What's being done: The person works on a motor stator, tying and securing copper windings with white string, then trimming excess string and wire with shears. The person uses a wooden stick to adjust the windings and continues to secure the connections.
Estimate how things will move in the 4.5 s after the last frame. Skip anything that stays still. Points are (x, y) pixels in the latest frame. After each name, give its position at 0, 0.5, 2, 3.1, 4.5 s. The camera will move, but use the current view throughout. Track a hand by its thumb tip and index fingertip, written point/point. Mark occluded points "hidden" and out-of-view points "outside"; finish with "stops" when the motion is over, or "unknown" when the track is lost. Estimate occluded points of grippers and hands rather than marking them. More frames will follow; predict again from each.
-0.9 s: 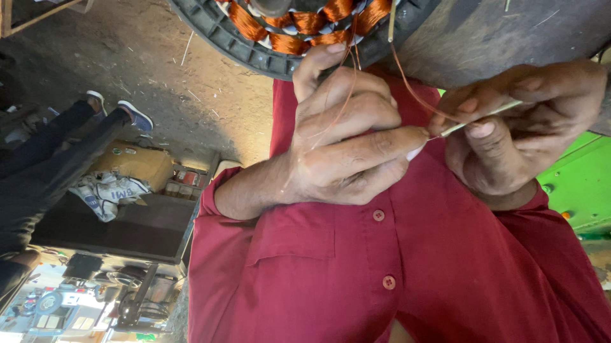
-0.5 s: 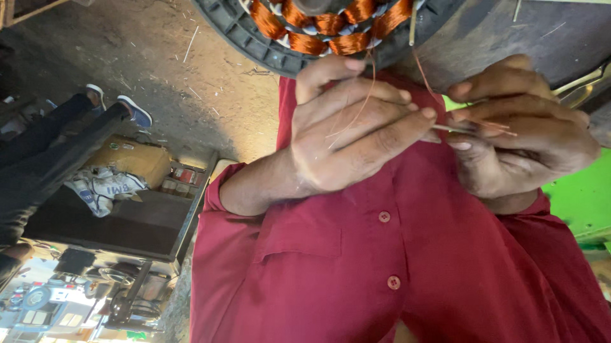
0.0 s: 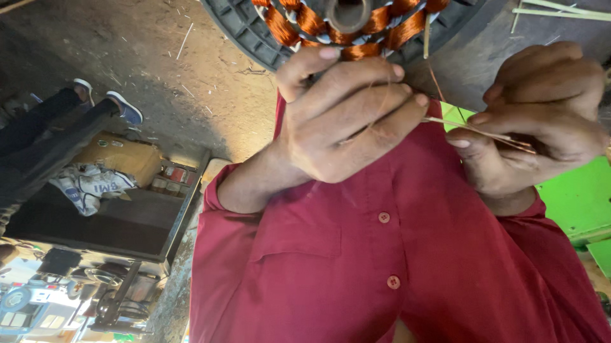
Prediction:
pale yellow insulating sleeve: (463, 127) (469, 133) hidden (335, 43) hidden
thin copper lead wire: (424, 120) (430, 112) (396, 126) (374, 88) hidden
left hand: (406, 105)/(426, 104) (403, 112)/(426, 99) (372, 85)/(363, 53) (384, 114)/(401, 116) (250, 189)/(243, 206)
right hand: (439, 150)/(476, 120) (423, 132)/(456, 118) (407, 88)/(409, 85) (487, 14)/(500, 11) outside

